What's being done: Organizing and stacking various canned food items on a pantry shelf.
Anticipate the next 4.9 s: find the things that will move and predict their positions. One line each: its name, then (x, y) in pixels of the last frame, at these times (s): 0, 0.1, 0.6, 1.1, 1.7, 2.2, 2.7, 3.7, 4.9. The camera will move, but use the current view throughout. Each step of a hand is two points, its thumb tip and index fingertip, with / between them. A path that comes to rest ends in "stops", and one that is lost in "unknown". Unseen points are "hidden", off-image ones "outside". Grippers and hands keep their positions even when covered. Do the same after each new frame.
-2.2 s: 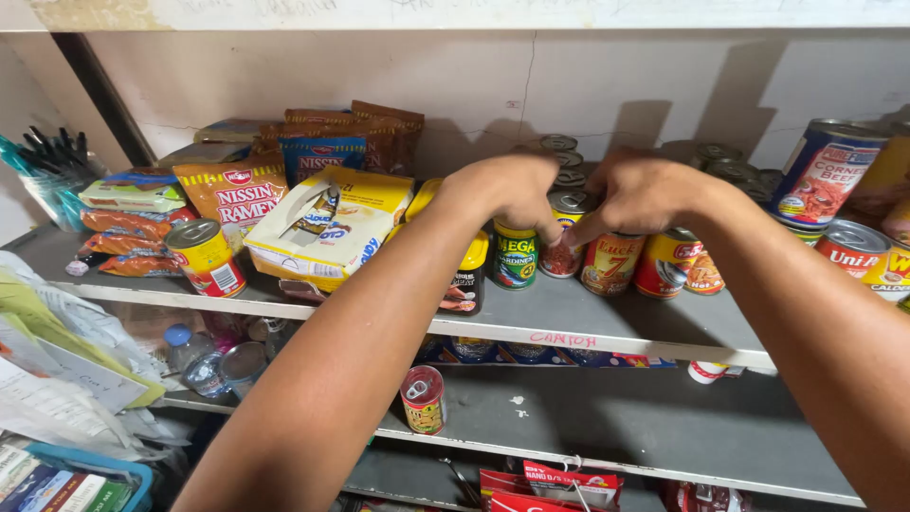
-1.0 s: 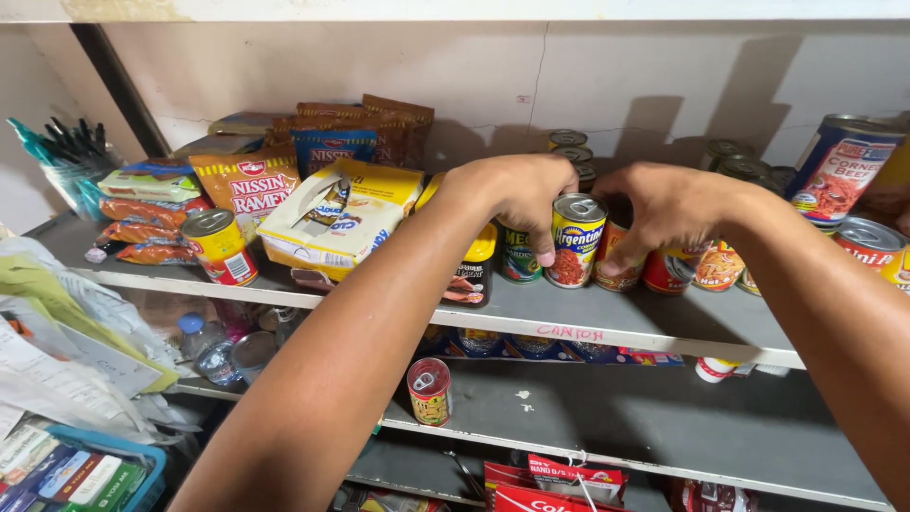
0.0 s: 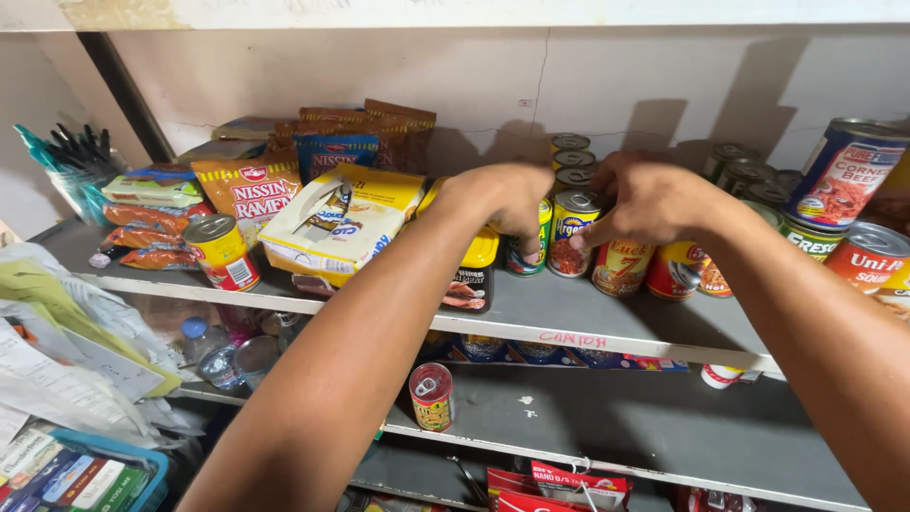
blue Purefoods corned beef can: (845, 175) (845, 175) (845, 175) (845, 175) (845, 175) (845, 175) (845, 175) (853, 172) (546, 138)
green Fresca tuna can with red hot-and-spicy band: (714, 280) (714, 280) (714, 280) (714, 280) (714, 280) (714, 280) (714, 280) (723, 253) (689, 251)
green Mega sardines can: (526, 242) (529, 241) (531, 238) (508, 229) stops
orange Lucky 7 can: (623, 263) (623, 263) (628, 256) (618, 244) (627, 235) (636, 241) (635, 236) hidden (613, 247)
red and yellow 555 sardines can: (677, 269) (677, 269) (677, 269) (677, 269) (672, 248) (666, 243) (657, 240) (640, 248) (640, 248)
left hand: (529, 263)/(529, 212) (530, 263)/(533, 210) (543, 258)/(545, 208) (551, 238)/(565, 165) (621, 250)/(607, 198) (634, 253)/(621, 200) (634, 249)/(615, 198) (766, 282)/(738, 210) (530, 165)/(538, 148)
right hand: (578, 247)/(601, 188) (579, 249)/(609, 190) (625, 254)/(623, 207) (622, 253)/(621, 201) (693, 261)/(679, 217) (691, 253)/(681, 211) (691, 254)/(695, 214) (830, 201)/outside (534, 174)/(592, 101)

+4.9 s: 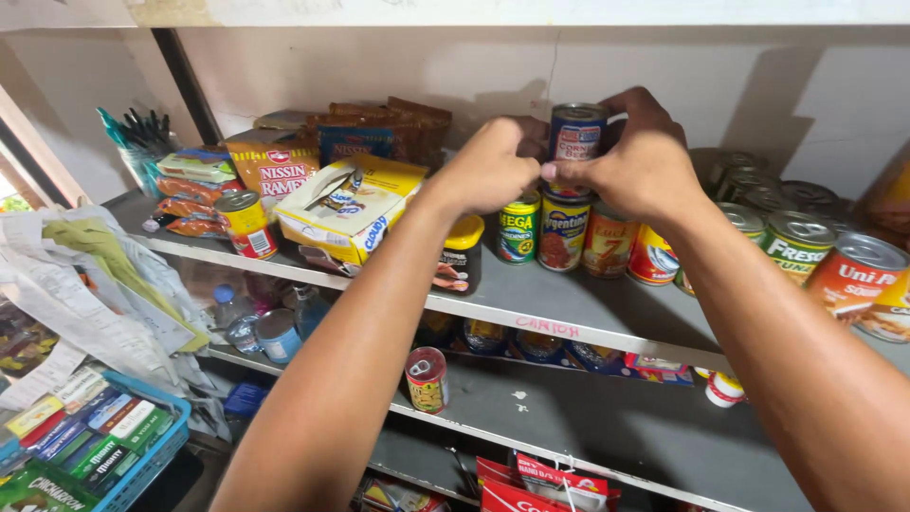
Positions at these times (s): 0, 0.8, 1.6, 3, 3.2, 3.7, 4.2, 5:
blue Purefoods corned beef can: (574, 149) (591, 157) (624, 165) stops
left hand: (547, 167)/(557, 154) (574, 181)/(546, 169) (782, 123)/(761, 136) (788, 97)/(772, 128) (794, 96)/(774, 121) (799, 97)/(795, 131) (837, 91)/(776, 136) (850, 93)/(818, 127)
right hand: (551, 176)/(611, 113) (575, 195)/(636, 113) (751, 168)/(765, 153) (760, 198)/(808, 170) (760, 201)/(799, 177) (761, 192)/(800, 134) (781, 219)/(831, 212) (780, 209)/(802, 161)

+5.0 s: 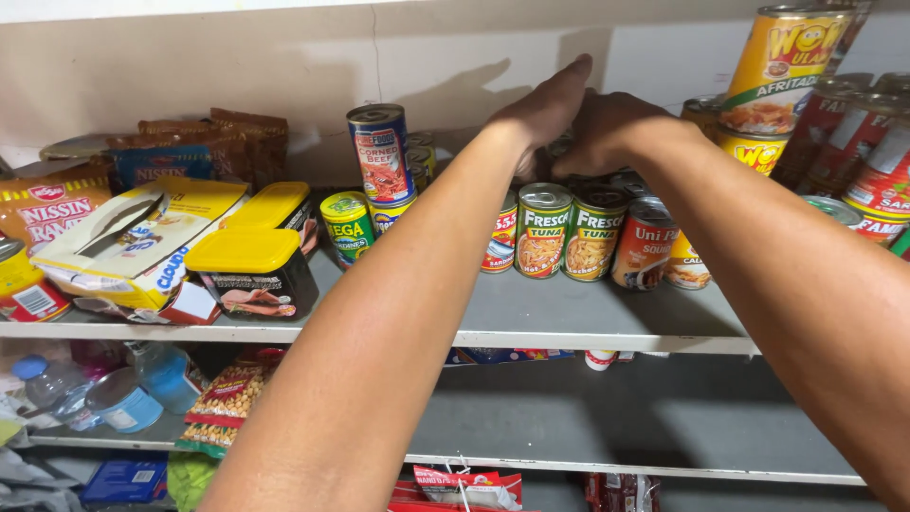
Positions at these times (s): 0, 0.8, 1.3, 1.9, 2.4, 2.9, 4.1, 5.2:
green Fresca tuna can with red hot-and-spicy band: (542, 232) (537, 223) (536, 221) (536, 220) (547, 222) (544, 223) (627, 147) (613, 137)
green Fresca tuna can with yellowish band: (593, 235) (582, 224) (582, 222) (582, 218) (591, 221) (592, 232) stops
left hand: (587, 56)/(585, 91) (522, 249)/(506, 202) (529, 239)/(515, 194) (551, 240)/(523, 189) (554, 225)/(535, 183) (571, 135)/(535, 148) (662, 131)/(640, 95) (614, 152)/(596, 117)
right hand: (563, 175)/(577, 126) (591, 231)/(583, 154) (597, 224)/(586, 177) (604, 213)/(589, 176) (614, 210)/(599, 183) (637, 190)/(637, 200) (663, 194)/(678, 214) (611, 197)/(629, 168)

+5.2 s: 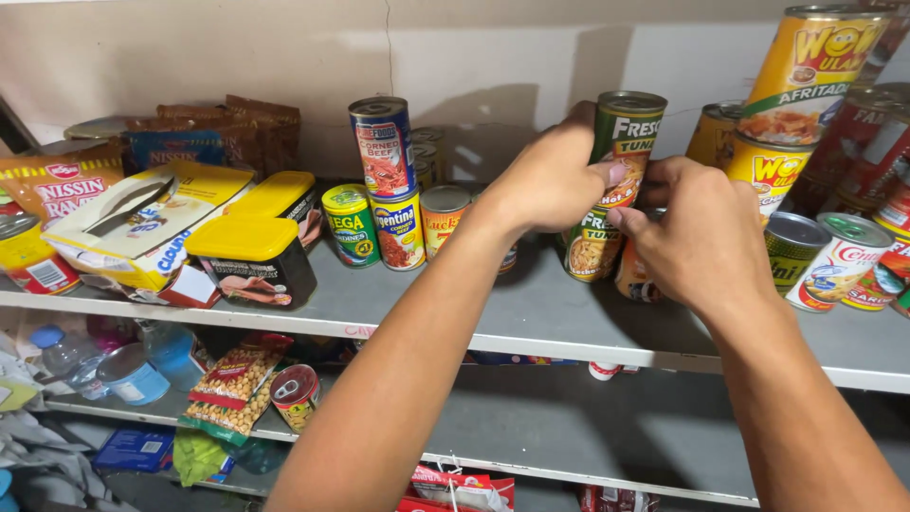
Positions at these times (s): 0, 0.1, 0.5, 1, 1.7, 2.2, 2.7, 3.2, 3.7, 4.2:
left hand: (622, 165)/(606, 128) (626, 170)/(613, 144) (622, 174)/(611, 165) (597, 190)/(565, 184) (564, 253)/(515, 275) (591, 290)/(562, 262) (607, 301)/(560, 255) (618, 299)/(594, 274) (626, 269)/(592, 238) (633, 146)/(613, 132)
right hand: (616, 213)/(637, 183) (616, 210)/(638, 182) (607, 211)/(639, 178) (623, 222)/(645, 193) (688, 269)/(682, 327) (607, 272)/(593, 305) (609, 285)/(605, 323) (630, 287)/(636, 313) (673, 295)/(671, 300) (630, 164)/(659, 83)

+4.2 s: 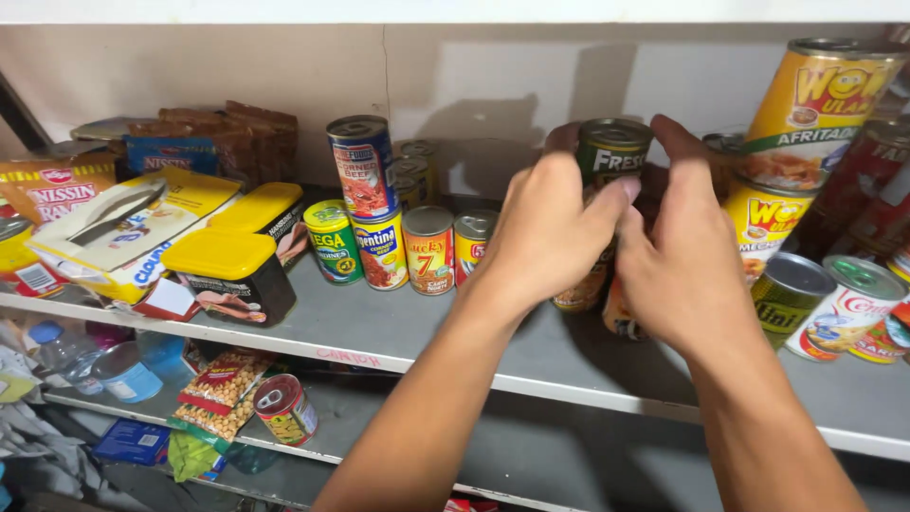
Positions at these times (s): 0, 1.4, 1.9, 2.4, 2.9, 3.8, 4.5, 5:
green Fresca tuna can with red hot-and-spicy band: (609, 174) (418, 297) stops
green Fresca tuna can with yellowish band: (582, 284) (582, 284) (582, 266) (583, 247) (584, 227) (580, 222) (577, 228) (584, 254)
orange Uni Pak squid can: (619, 309) (639, 282) (646, 296) (653, 308) (655, 313) (651, 308) (646, 309) (656, 282)
left hand: (628, 183)/(610, 165) (642, 353)/(637, 344) (636, 298)/(649, 267) (637, 328)/(644, 266) (622, 329)/(634, 276) (622, 332)/(630, 279) (637, 325)/(644, 274) (608, 320)/(609, 311)
right hand: (626, 201)/(660, 117) (632, 164)/(633, 153) (615, 182)/(622, 166) (619, 204)/(632, 207) (604, 199)/(627, 199) (620, 215)/(634, 213) (617, 184)/(618, 179) (630, 230)/(648, 209)

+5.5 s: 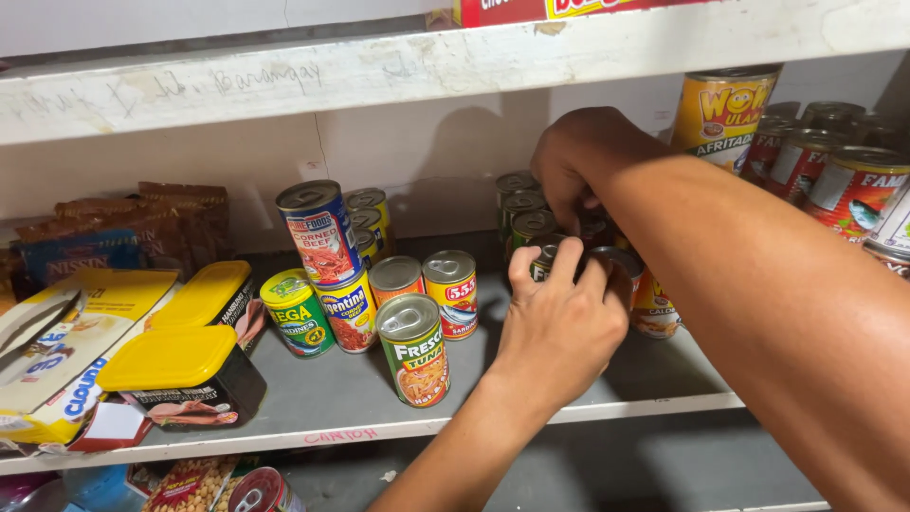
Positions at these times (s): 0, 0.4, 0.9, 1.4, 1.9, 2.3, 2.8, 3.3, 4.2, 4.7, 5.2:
green Fresca tuna can with red hot-and-spicy band: (414, 350) (414, 350) (414, 350) (414, 350) (414, 350) (414, 350) (414, 350) (397, 354) (506, 291) (586, 208) (583, 211)
green Fresca tuna can with yellowish band: (550, 267) (548, 270) (548, 270) hidden hidden hidden (564, 326) (543, 289) (561, 297) stops
orange Uni Pak squid can: (616, 282) (620, 277) (619, 282) (619, 263) (618, 272) (617, 281) (615, 297) (615, 297) (615, 297) (615, 297) hidden
left hand: (599, 316)/(595, 315) (603, 326)/(594, 329) (600, 322)/(595, 321) (610, 281)/(608, 268) (591, 267)/(591, 261) (586, 266)/(592, 249) (386, 356)/(371, 309) (431, 375)/(362, 306) (542, 315)/(509, 252) (614, 228)/(567, 180) (594, 255)/(555, 195)
right hand: (578, 234)/(585, 217) (574, 224)/(582, 208) (577, 215)/(583, 208) (579, 168)/(573, 171) (575, 159)/(577, 160) (591, 173)/(577, 170) (486, 300)/(461, 246) (556, 301)/(553, 246) (602, 337)/(622, 304) (609, 305)/(630, 276) (591, 267)/(609, 235)

